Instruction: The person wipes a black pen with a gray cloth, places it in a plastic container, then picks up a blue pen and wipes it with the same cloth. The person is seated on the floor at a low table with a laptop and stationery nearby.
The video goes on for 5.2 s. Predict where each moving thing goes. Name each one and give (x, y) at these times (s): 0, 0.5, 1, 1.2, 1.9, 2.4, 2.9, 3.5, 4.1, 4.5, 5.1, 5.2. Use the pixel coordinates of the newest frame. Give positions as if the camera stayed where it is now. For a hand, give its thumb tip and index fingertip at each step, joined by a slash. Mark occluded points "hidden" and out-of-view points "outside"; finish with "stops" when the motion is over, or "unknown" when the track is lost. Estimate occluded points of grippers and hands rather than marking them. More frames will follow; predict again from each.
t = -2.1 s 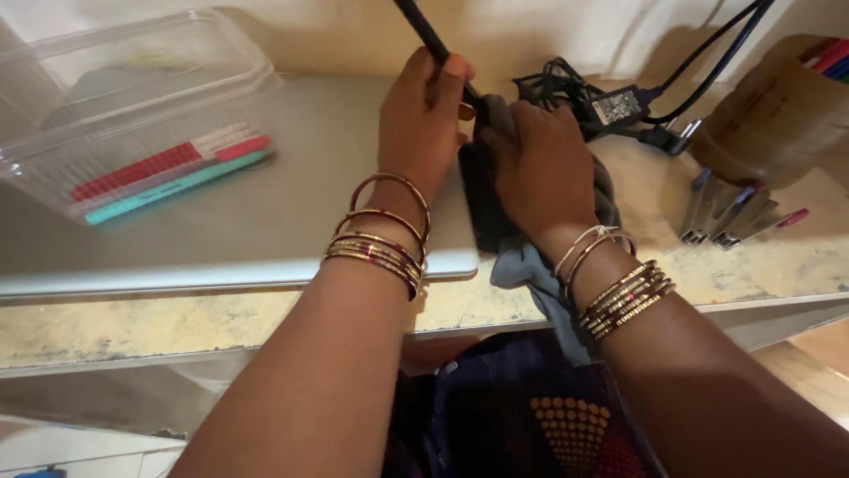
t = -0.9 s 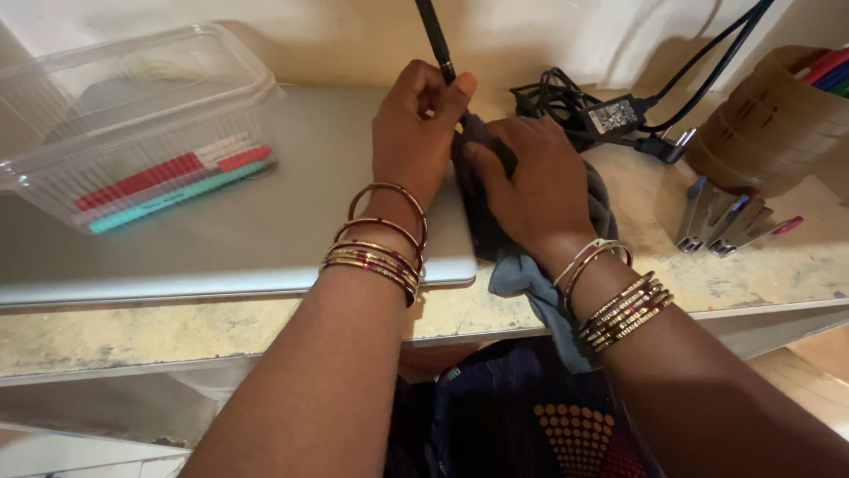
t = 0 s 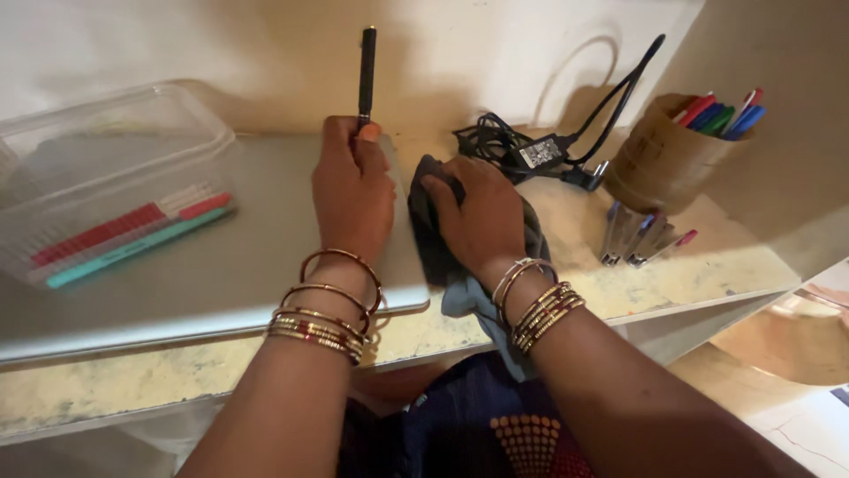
black pen with gold trim: (365, 106) (304, 122) (183, 131) (122, 121) (190, 192) (258, 211) (263, 207) (191, 145) (203, 188) (165, 147) (215, 179) (216, 188)
clear plastic container with lid: (106, 181) (106, 181) (106, 181) (106, 181) (78, 191) (164, 184) (185, 185) (173, 192) (173, 188) (178, 191) (183, 202) (183, 201)
left hand: (370, 136)/(373, 139) (304, 151)/(293, 153) (194, 154)/(180, 138) (156, 146)/(135, 127) (182, 199)/(167, 169) (249, 201)/(246, 181) (228, 195)/(250, 177) (176, 100)/(184, 84) (166, 159)/(202, 139) (193, 151)/(158, 139) (210, 164)/(205, 186) (220, 179)/(199, 191)
right hand: (429, 180)/(446, 178) (415, 193)/(430, 187) (413, 196)/(427, 190) (411, 195)/(430, 189) (410, 197)/(427, 192) stops

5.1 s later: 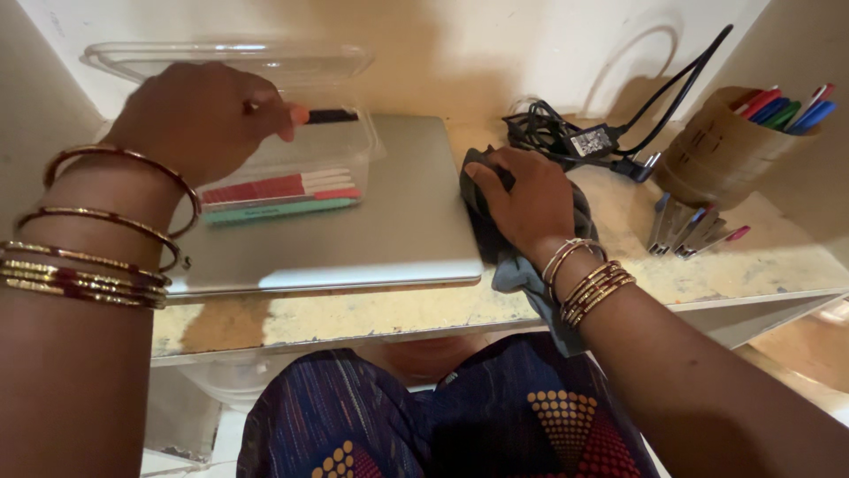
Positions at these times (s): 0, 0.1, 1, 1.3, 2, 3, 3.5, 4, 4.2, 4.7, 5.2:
black pen with gold trim: (313, 117) (310, 127) (291, 184) (273, 185) stops
gray cloth: (515, 247) (514, 247) (514, 248) (514, 248) (515, 248) (513, 242) (514, 237) (511, 232) (508, 231) (521, 229) (554, 219)
left hand: (289, 112)/(279, 134) (295, 128)/(272, 139) (287, 172)/(302, 168) (271, 135)/(275, 133) (463, 131)/(470, 140) (486, 190)/(467, 135) (487, 190)/(459, 143) (496, 188)/(473, 144) (496, 190)/(474, 158) (494, 192)/(474, 164) (499, 192)/(476, 166)
right hand: (470, 168)/(488, 166) (471, 168)/(488, 165) (471, 169)/(487, 165) (471, 168)/(487, 164) (475, 166)/(490, 165) (494, 152)/(508, 156) (522, 142)/(534, 143) (513, 148)/(530, 144) (520, 142)/(537, 141) (558, 140)/(580, 137) (666, 107)/(695, 105)

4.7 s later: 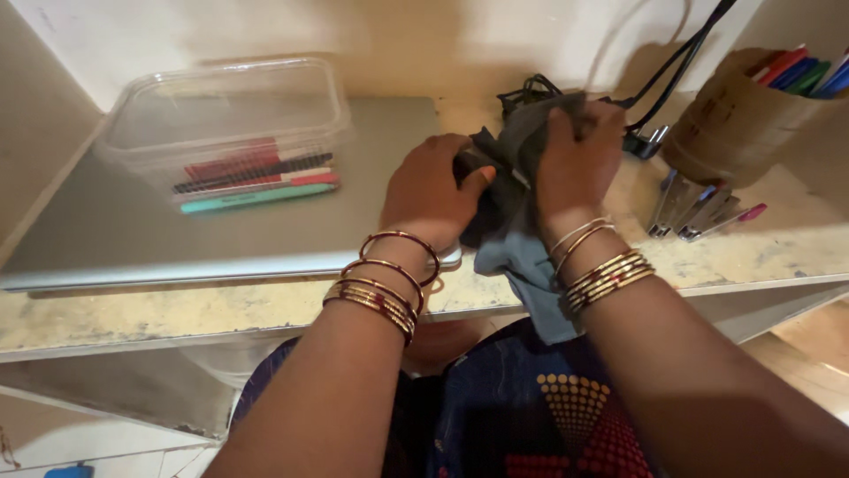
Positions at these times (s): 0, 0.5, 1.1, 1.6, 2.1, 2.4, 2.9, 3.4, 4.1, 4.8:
gray cloth: (520, 210) (555, 198) (596, 190) (616, 185) (625, 186) (625, 183) stops
right hand: (557, 113)/(580, 109) (672, 72)/(705, 69) (738, 64)/(768, 55) (776, 39)/(761, 36) (786, 33)/(772, 45) (785, 30)/(772, 42) (784, 28)/(772, 44) (777, 19)/(767, 37) (779, 26)/(772, 50) (805, 23)/(795, 23)

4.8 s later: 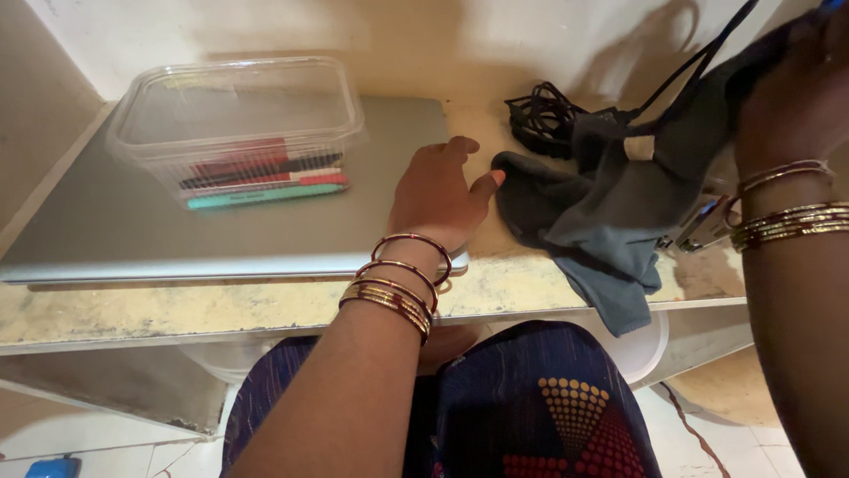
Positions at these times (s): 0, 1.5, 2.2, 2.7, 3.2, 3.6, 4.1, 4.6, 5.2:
gray cloth: (624, 194) (607, 198) (603, 208) (544, 195) (553, 191) (549, 193) (552, 195) (593, 206) (600, 209)
blue and white pen: (830, 8) (504, 130) (478, 147) (493, 148) (489, 145) (496, 152) (492, 154) (469, 168) (464, 165)
left hand: (499, 177)/(471, 147) (498, 176)/(483, 137) (473, 146)/(476, 143) (438, 135)/(449, 136) (457, 152)/(457, 148) (485, 161)/(477, 157) (478, 167)/(468, 161) stops
right hand: (813, 46)/(803, 46) (513, 169)/(498, 139) (491, 178)/(488, 164) (562, 135)/(562, 124) (606, 129)/(607, 129) (572, 126)/(565, 127) (577, 137)/(588, 124) (497, 173)/(492, 148) (487, 176)/(481, 156)

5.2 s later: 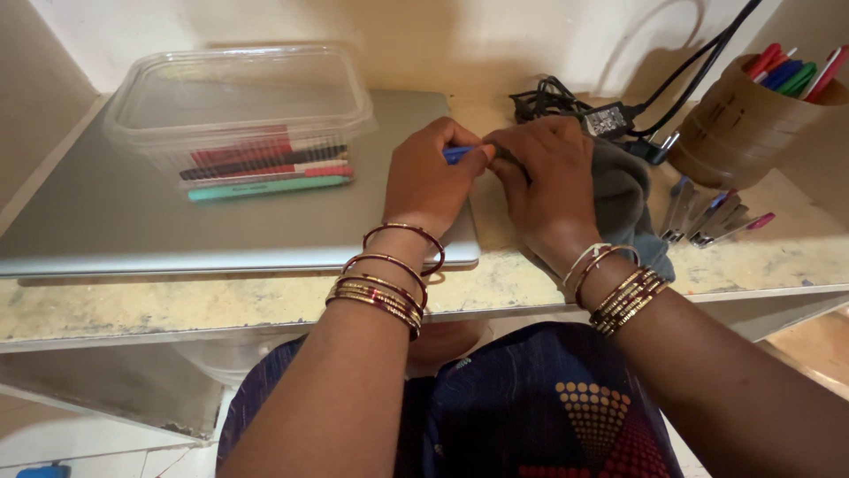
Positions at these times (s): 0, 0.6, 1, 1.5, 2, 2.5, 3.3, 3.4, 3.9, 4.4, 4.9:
gray cloth: (613, 197) (615, 198) (612, 199) (612, 198) (615, 201) (545, 178) (573, 195) (572, 195) (574, 197) (572, 198) (558, 187)
blue and white pen: (471, 153) (486, 138) (483, 117) (450, 115) (427, 115) (502, 136) (503, 142) (502, 143) (489, 145) stops
left hand: (491, 150)/(474, 151) (467, 141)/(468, 141) (486, 139)/(489, 136) (462, 110)/(475, 121) (426, 100)/(446, 112) (494, 141)/(483, 159) (497, 151)/(484, 158) (496, 149)/(484, 157) (494, 159)/(484, 146) (481, 151)/(485, 147) (493, 160)/(489, 148)
right hand: (495, 164)/(489, 142) (517, 151)/(513, 128) (512, 150)/(517, 126) (497, 161)/(499, 143) (513, 155)/(509, 160) (575, 121)/(588, 104) (534, 144)/(525, 107) (533, 145)/(523, 111) (535, 143)/(525, 110) (532, 142)/(524, 113) (547, 134)/(565, 104)

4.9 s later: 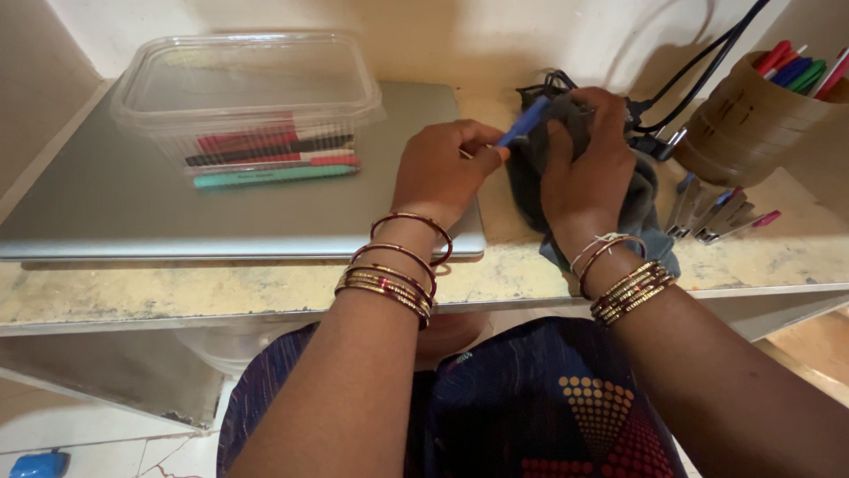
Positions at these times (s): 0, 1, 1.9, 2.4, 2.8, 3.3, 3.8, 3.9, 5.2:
gray cloth: (570, 181) (579, 190) (580, 192) (580, 191) (580, 192) (571, 182) (611, 196) (582, 191) (576, 188)
blue and white pen: (507, 138) (505, 144) (499, 143) (498, 139) (501, 130) (496, 121) (495, 119) (497, 119) (506, 126)
left hand: (505, 151)/(500, 139) (504, 159)/(504, 136) (508, 155)/(501, 134) (501, 154)/(496, 136) (498, 142)/(495, 134) (488, 130)/(491, 128) (481, 129)/(489, 118) (492, 127)/(488, 114) (493, 137)/(505, 129)
right hand: (560, 126)/(581, 96) (539, 134)/(538, 109) (529, 134)/(525, 107) (533, 132)/(529, 106) (535, 133)/(534, 107) (551, 125)/(567, 108) (514, 145)/(515, 128) (528, 134)/(540, 115) (530, 131)/(539, 117)

